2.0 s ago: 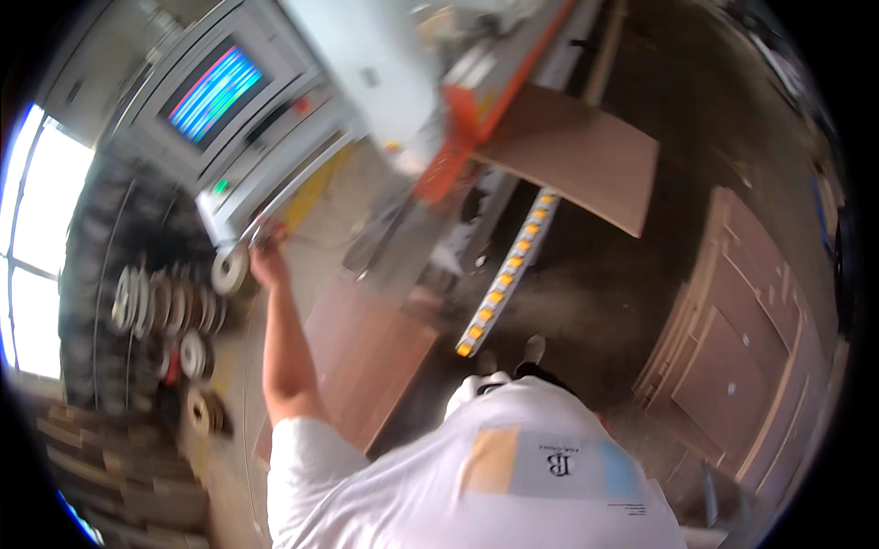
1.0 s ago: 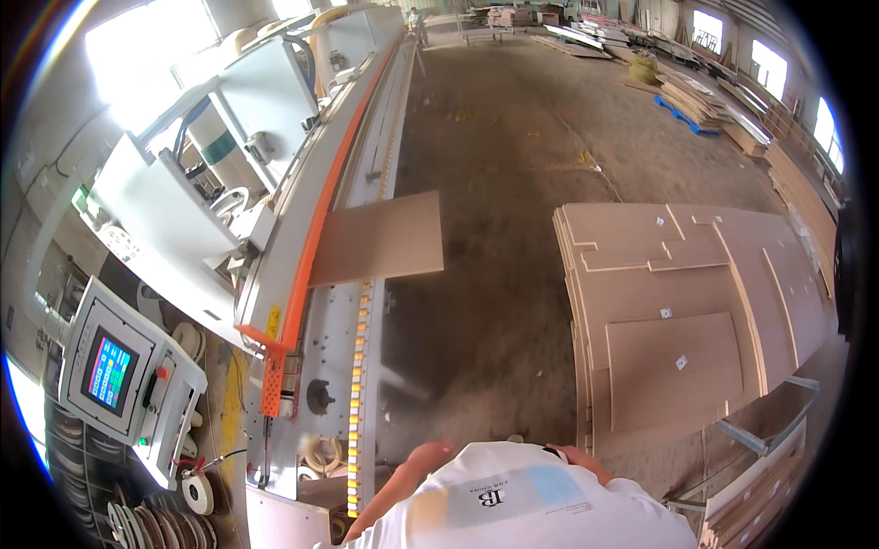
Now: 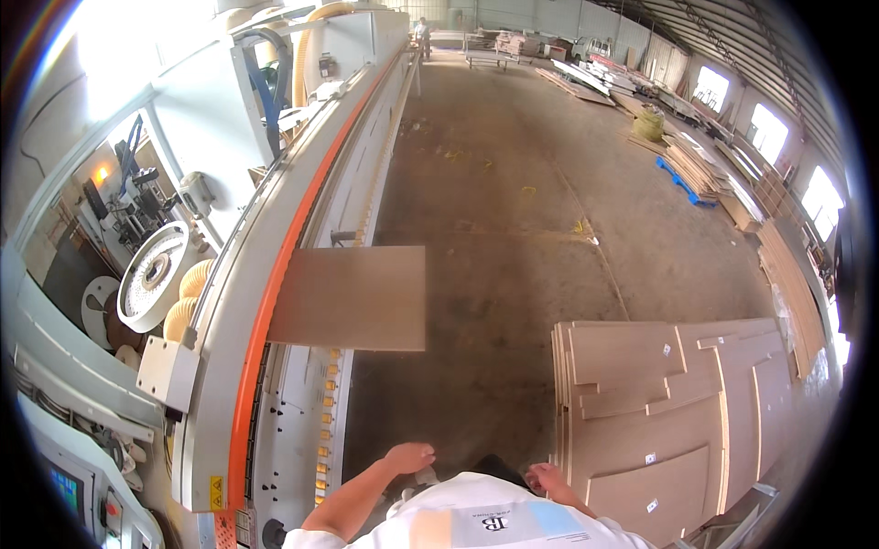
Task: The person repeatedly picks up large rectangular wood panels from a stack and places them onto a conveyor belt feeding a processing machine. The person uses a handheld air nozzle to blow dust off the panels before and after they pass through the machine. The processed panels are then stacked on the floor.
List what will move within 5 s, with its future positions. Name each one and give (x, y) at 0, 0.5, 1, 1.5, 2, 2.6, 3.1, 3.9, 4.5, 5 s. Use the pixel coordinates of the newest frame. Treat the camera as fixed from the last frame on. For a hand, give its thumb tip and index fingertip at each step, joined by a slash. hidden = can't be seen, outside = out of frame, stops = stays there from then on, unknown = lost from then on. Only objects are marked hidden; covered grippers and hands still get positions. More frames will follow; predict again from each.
left hand: (433, 457)/(431, 455) (421, 408)/(426, 411) (418, 324)/(415, 325) (395, 251)/(392, 248) (405, 219)/(400, 215) (349, 185)/(344, 181) (286, 168)/(279, 164) (281, 177)/(271, 187) (278, 180)/(266, 190) (278, 180)/(264, 189)
right hand: (533, 468)/(528, 473) (523, 401)/(521, 399) (495, 316)/(494, 321) (482, 276)/(482, 282) (428, 227)/(432, 234) (432, 194)/(438, 200) (383, 140)/(390, 143) (328, 108)/(326, 112) unknown

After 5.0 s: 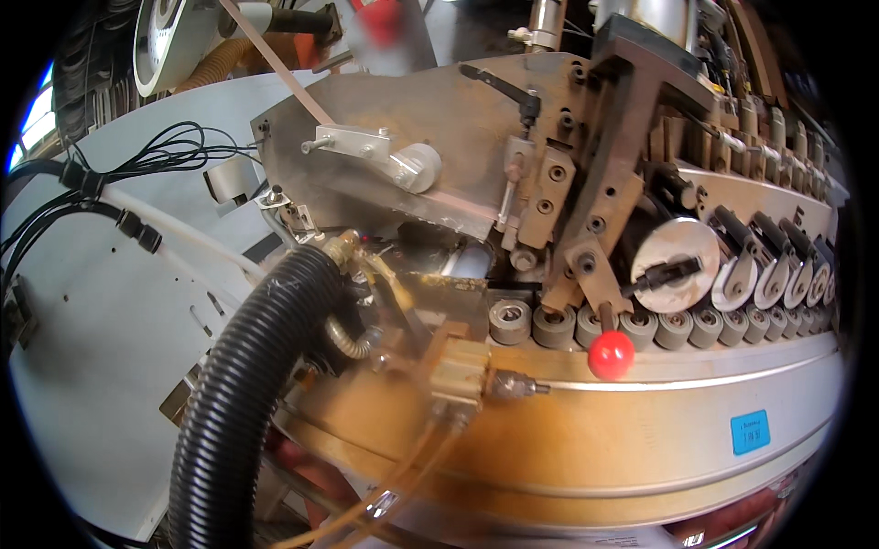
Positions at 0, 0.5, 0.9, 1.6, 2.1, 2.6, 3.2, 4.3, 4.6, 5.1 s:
rectangular brown wood panel: hidden hidden hidden (321, 405) (321, 405) (321, 405) (321, 405) (310, 423) (311, 428) (321, 410)
left hand: (272, 369)/(224, 344) (267, 408)/(215, 393) (370, 440)/(348, 439) (390, 416)/(393, 408) (353, 408)/(358, 402) (353, 377)/(357, 374) (315, 389)/(319, 386) (297, 396)/(301, 393) (308, 435)/(313, 429) (315, 420)/(317, 419)

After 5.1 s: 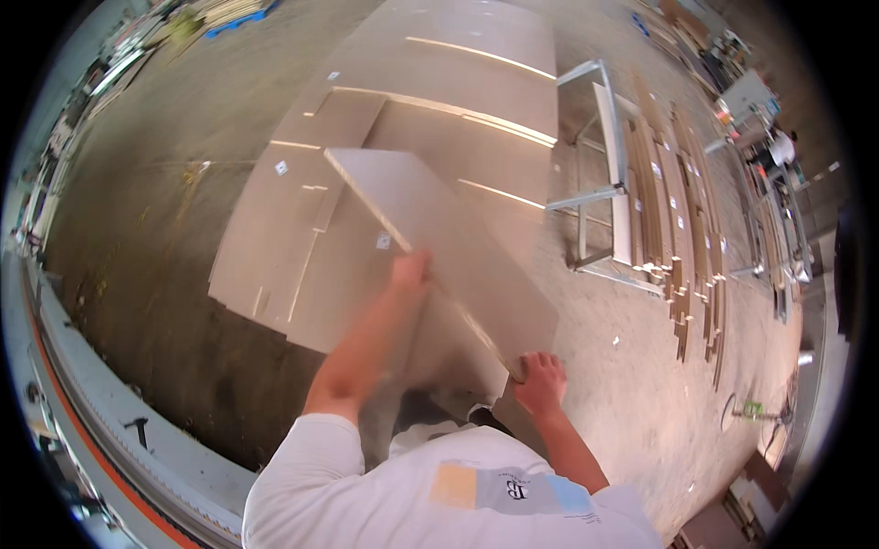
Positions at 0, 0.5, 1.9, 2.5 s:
rectangular brown wood panel: (449, 254) (418, 362) (411, 494) (420, 486)
left hand: (428, 257)/(425, 260) (454, 437)/(444, 423) outside outside
right hand: (519, 379)/(530, 357) (573, 347)/(561, 349) (488, 474)/(484, 457) (498, 475)/(494, 460)

